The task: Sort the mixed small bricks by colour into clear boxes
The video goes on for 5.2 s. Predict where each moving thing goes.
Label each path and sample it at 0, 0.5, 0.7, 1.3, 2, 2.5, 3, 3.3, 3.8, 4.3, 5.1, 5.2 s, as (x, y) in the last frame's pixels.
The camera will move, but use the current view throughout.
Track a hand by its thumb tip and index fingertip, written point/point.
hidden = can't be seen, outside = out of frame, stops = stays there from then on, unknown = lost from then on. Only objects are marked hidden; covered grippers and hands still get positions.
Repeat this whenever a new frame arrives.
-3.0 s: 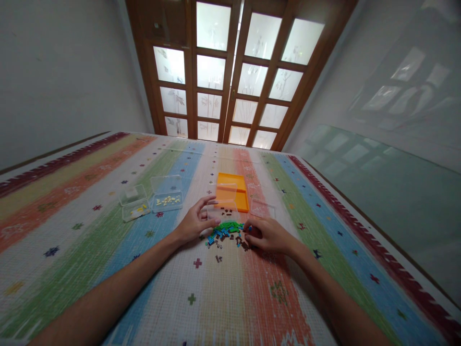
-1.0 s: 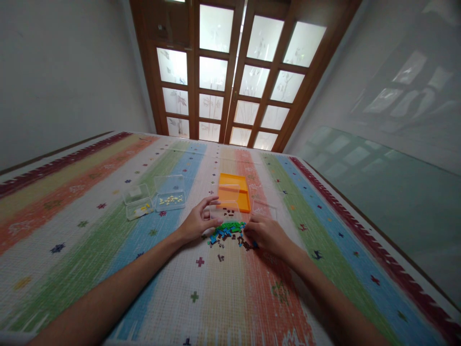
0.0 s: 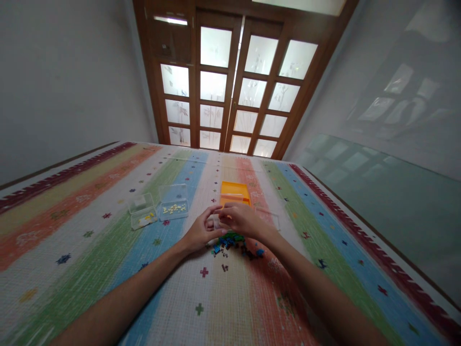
second bunch of small brown bricks: hidden hidden hidden hidden (249, 256) (249, 236) (220, 215) (220, 219) hidden hidden hidden hidden
right hand: (222, 220)/(220, 222) (226, 218)/(222, 213) (242, 212)/(241, 213) (250, 265)/(250, 256) (251, 258)/(251, 260) (247, 239)/(251, 241) (223, 219)/(219, 217) (222, 221)/(220, 221) (250, 244)/(246, 246) (246, 260)/(249, 253) (247, 257)/(246, 254) (248, 256)/(245, 254)

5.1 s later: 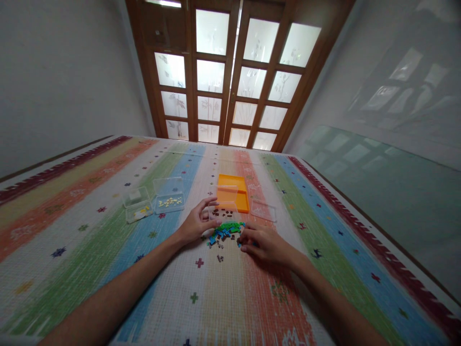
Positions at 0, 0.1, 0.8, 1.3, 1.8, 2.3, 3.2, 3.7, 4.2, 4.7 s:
third bunch of small brown bricks: (241, 243) (241, 244) (239, 240) (224, 210) (221, 210) (224, 209) (226, 212) hidden hidden hidden
right hand: (243, 248)/(241, 246) (243, 247)/(241, 245) (244, 240)/(240, 242) (226, 212)/(225, 213) (224, 214)/(222, 214) (225, 209)/(224, 211) (231, 210)/(227, 212) (250, 241)/(246, 244) (245, 242)/(238, 243) (246, 243)/(241, 242)

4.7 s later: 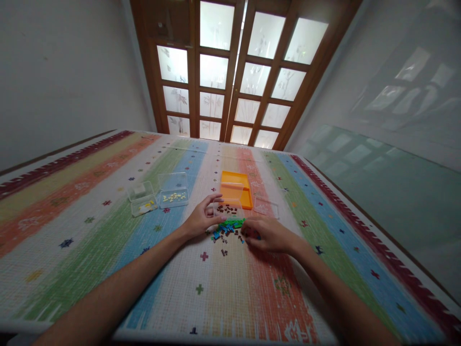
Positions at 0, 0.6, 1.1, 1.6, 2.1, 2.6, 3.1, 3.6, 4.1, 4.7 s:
fourth bunch of small brown bricks: hidden hidden hidden (239, 234) (238, 237) (238, 236) (237, 210) (232, 205) (232, 210) hidden
right hand: (249, 239)/(244, 237) (249, 233)/(245, 238) (248, 237)/(243, 239) (248, 238)/(238, 240) (248, 237)/(238, 246) (245, 236)/(238, 242) (241, 211)/(238, 213) (237, 206)/(232, 208) (237, 205)/(233, 206) (253, 236)/(249, 237)

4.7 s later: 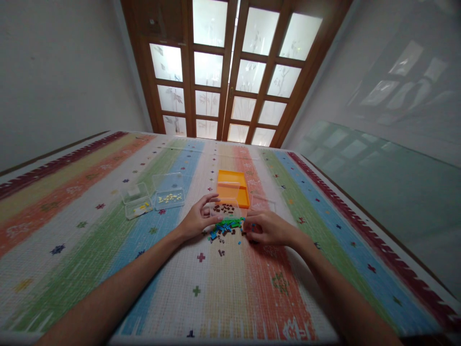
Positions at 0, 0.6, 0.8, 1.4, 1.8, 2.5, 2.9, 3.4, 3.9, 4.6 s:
fifth bunch of small brown bricks: hidden hidden hidden (244, 232) (244, 232) (241, 236) (238, 230) (222, 205) (219, 206) hidden
right hand: (250, 235)/(247, 236) (249, 235)/(241, 240) (248, 235)/(242, 241) (248, 235)/(245, 238) (248, 236)/(245, 238) (244, 234)/(241, 240) (243, 232)/(238, 234) (224, 213)/(222, 213) (220, 214)/(219, 215) (238, 236)/(235, 235)

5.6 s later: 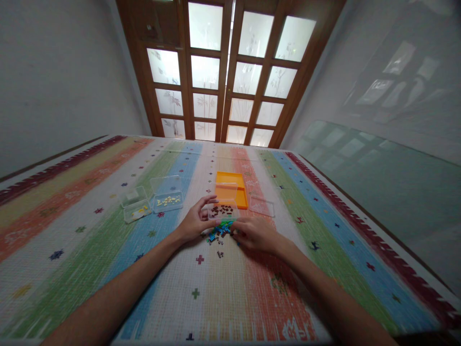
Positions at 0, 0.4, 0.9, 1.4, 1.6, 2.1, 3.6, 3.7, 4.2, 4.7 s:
sixth bunch of small brown bricks: hidden (234, 234) (234, 233) (234, 233) (234, 233) (232, 234) (221, 208) (221, 208) (222, 209) (223, 211)
right hand: (236, 235)/(232, 236) (237, 235)/(233, 236) (237, 236)/(234, 235) (236, 235)/(236, 235) (235, 235)/(234, 234) (237, 236)/(231, 237) (226, 212)/(218, 212) (226, 213)/(219, 213) (226, 215)/(220, 214) (242, 214)/(237, 216)

